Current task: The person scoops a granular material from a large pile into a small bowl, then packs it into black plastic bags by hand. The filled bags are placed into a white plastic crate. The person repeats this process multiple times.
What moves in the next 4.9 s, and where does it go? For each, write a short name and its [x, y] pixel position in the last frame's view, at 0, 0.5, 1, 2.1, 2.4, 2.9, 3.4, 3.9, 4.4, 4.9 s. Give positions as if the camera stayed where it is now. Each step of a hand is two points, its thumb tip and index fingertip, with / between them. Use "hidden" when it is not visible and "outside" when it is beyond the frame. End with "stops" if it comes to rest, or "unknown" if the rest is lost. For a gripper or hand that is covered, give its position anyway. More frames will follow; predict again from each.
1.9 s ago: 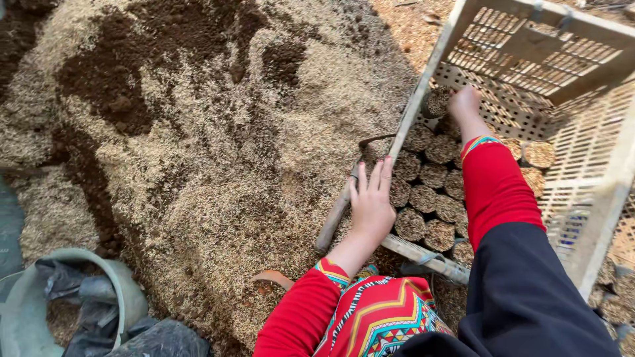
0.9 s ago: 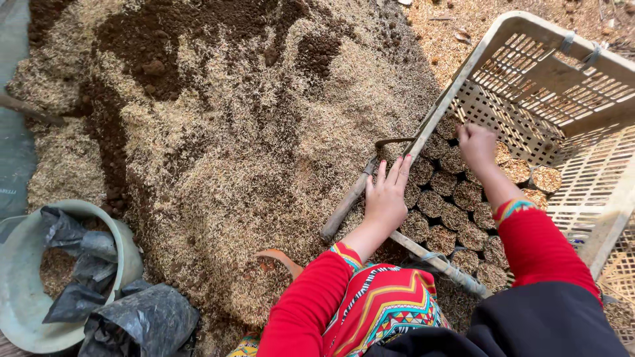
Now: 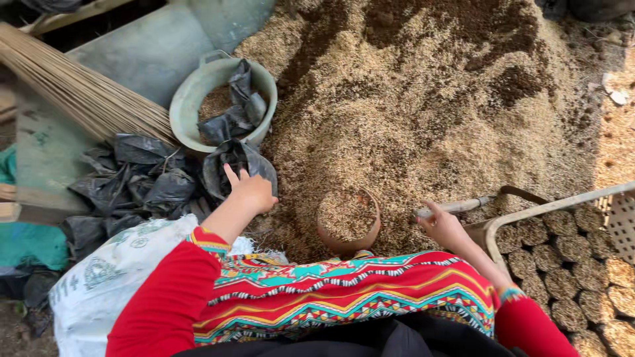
small hand hoe with wooden handle: [472, 203] [458, 212] [470, 158] [385, 4] [382, 43] [385, 52] [384, 57] [390, 58] [392, 107] [407, 123]
left hand: [275, 201]/[263, 191] [271, 236]/[272, 224] [278, 252]/[280, 237] [339, 180]/[333, 165] [334, 171]/[330, 160] [336, 173]/[329, 162] [335, 172]/[328, 162] [335, 175]/[326, 163] [326, 169]/[316, 158] [292, 165]/[287, 148]
right hand: [421, 220]/[423, 204] [426, 219]/[433, 214] [462, 211]/[473, 182] [387, 55]/[402, 34] [386, 71]/[398, 56] [387, 81]/[397, 75] [385, 89]/[392, 77] [388, 86]/[392, 80] [411, 125]/[410, 126] [430, 150]/[430, 147]

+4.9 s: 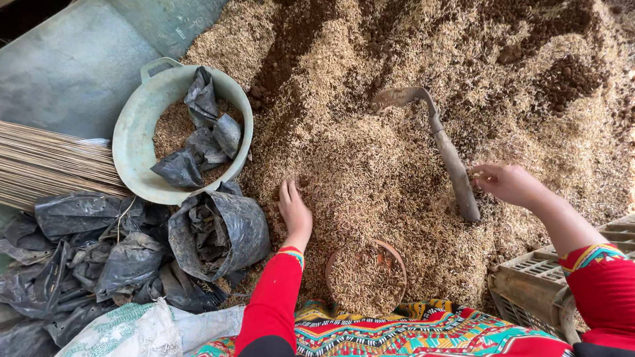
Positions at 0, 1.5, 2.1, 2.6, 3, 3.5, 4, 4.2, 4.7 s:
small hand hoe with wooden handle: [443, 142] [448, 144] [380, 84] [358, 171] [438, 87] [454, 112] [427, 193] [455, 178] [459, 200]
left hand: [299, 199]/[291, 179] [401, 206]/[405, 203] [278, 179]/[258, 179] [282, 175]/[283, 189] [360, 182]/[343, 167] [348, 187]/[322, 169] [328, 177]/[322, 160] [364, 148]/[361, 156] [338, 168]/[315, 174]
right hand: [477, 181]/[473, 173] [456, 176]/[470, 160] [388, 127]/[393, 96] [378, 194]/[363, 161] [429, 131]/[443, 94] [443, 155]/[459, 119] [430, 224]/[438, 186] [455, 214]/[466, 175] [446, 232]/[465, 196]

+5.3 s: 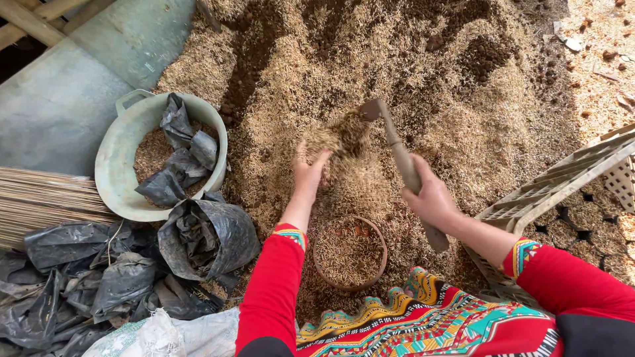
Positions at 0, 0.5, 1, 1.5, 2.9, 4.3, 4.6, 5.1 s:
small hand hoe with wooden handle: [401, 155] [396, 212] [407, 141] [397, 164] [438, 196] stops
small orange bucket: [349, 253] [349, 253] [349, 253] [349, 253] [357, 242] [359, 134] [380, 135] [396, 139]
left hand: [322, 154]/[298, 155] [325, 177]/[302, 191] [305, 137]/[293, 133] [313, 165]/[309, 159] [307, 207]/[316, 213] [320, 221]/[322, 220] [303, 238]/[298, 233] [188, 333]/[190, 310]
right hand: [408, 194]/[412, 155] [390, 236]/[395, 223] [409, 183]/[418, 146] [410, 201]/[411, 168] [393, 233]/[378, 185] [398, 136]/[412, 112] [392, 165]/[390, 149] [405, 171]/[408, 163]

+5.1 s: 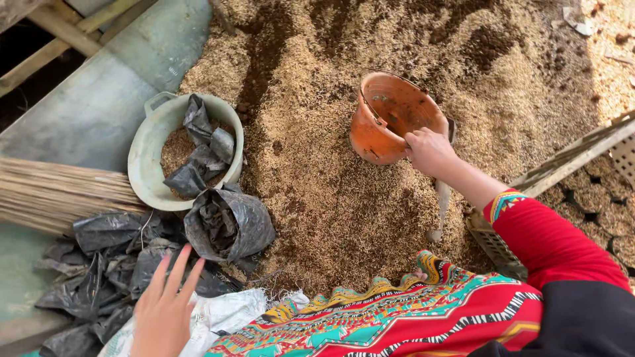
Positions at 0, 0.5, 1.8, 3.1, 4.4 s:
small hand hoe with wooden handle: [443, 188] [443, 188] [443, 188] [443, 188] [323, 115]
small orange bucket: [397, 119] [399, 115] [395, 101] [306, 151] [233, 182]
left hand: [202, 295]/[204, 275] [211, 337]/[208, 316] [303, 272]/[306, 267] [285, 192]/[293, 187] [265, 217]/[268, 215]
right hand: [407, 152]/[410, 143] [414, 150]/[419, 140] [415, 139]/[415, 127] [421, 144]/[427, 129] [347, 138]/[339, 117]

